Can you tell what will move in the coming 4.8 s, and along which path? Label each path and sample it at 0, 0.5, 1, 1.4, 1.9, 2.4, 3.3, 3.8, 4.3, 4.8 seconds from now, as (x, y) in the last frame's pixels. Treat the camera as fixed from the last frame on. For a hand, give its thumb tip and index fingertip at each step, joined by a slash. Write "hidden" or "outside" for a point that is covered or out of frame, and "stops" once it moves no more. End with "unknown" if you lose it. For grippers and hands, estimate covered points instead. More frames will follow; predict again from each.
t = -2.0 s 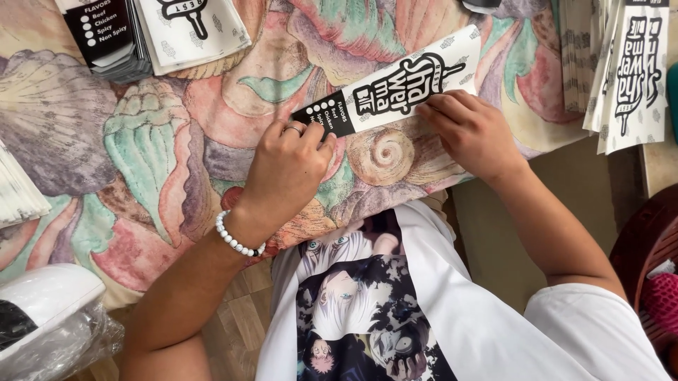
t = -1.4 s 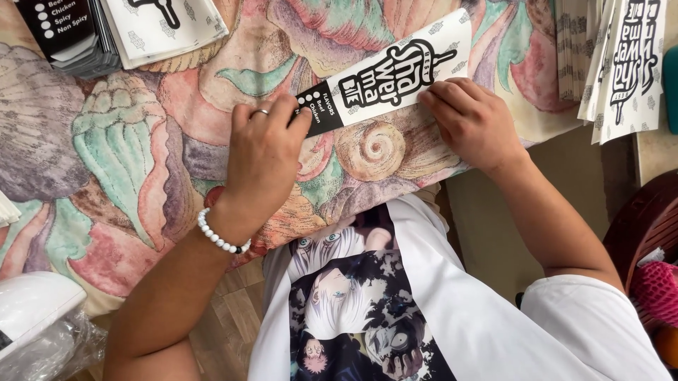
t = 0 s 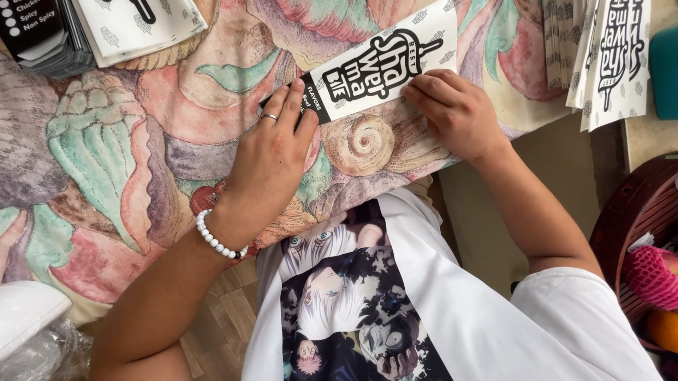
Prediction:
left hand: (292, 132)/(309, 115) (282, 138)/(311, 114) (294, 135)/(310, 114) (309, 147)/(309, 115) (296, 136)/(310, 117) (287, 140)/(330, 111) (270, 134)/(308, 107) (277, 144)/(280, 94) (274, 123)/(283, 92) (293, 145)/(331, 107)
right hand: (420, 92)/(404, 90) (451, 81)/(430, 79) (452, 80)/(431, 75) (439, 85)/(425, 79) (316, 84)/(318, 75) (454, 2)/(437, 3) (426, 103)/(427, 80) (395, 95)/(400, 69) (386, 26)/(388, 35) (384, 123)/(371, 100)

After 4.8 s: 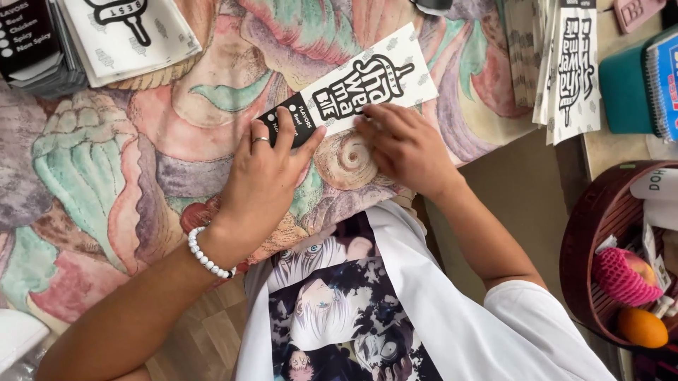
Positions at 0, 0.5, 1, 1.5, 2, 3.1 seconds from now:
folded black-and-white shawarma wrapper: (352, 90) (350, 90) (362, 87) (354, 91) (355, 94) (385, 103)
left hand: (284, 163)/(320, 126) (284, 169)/(306, 126) (273, 157)/(305, 130) (263, 161)/(316, 135) (291, 148)/(292, 129) (344, 98)/(347, 100)
right hand: (370, 141)/(358, 119) (418, 117)/(405, 105) (317, 109)/(295, 93) (435, 55)/(414, 30) (405, 127)/(391, 120) (416, 125)/(409, 110)

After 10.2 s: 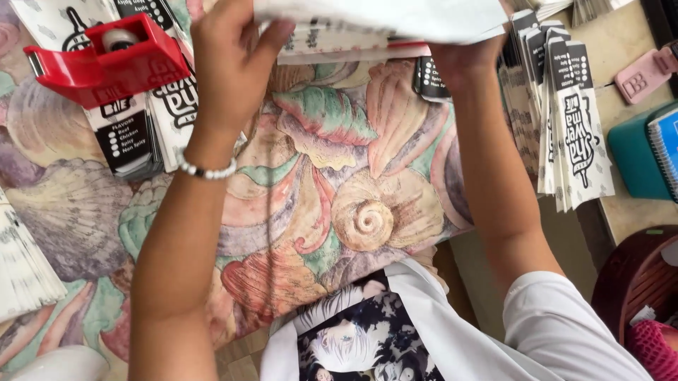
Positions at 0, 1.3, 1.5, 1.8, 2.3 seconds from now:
unfolded translucent shawarma wrapper sheet: (381, 18) (348, 94) (351, 93) (354, 99) (353, 100)
left hand: (291, 37)/(291, 28) (286, 129)/(282, 105) (286, 129)/(288, 118) (295, 132)/(294, 117) (288, 131)/(291, 117)
right hand: outside (430, 81)/(427, 53) (417, 89)/(422, 55) (417, 89)/(426, 52) (413, 87)/(424, 44)

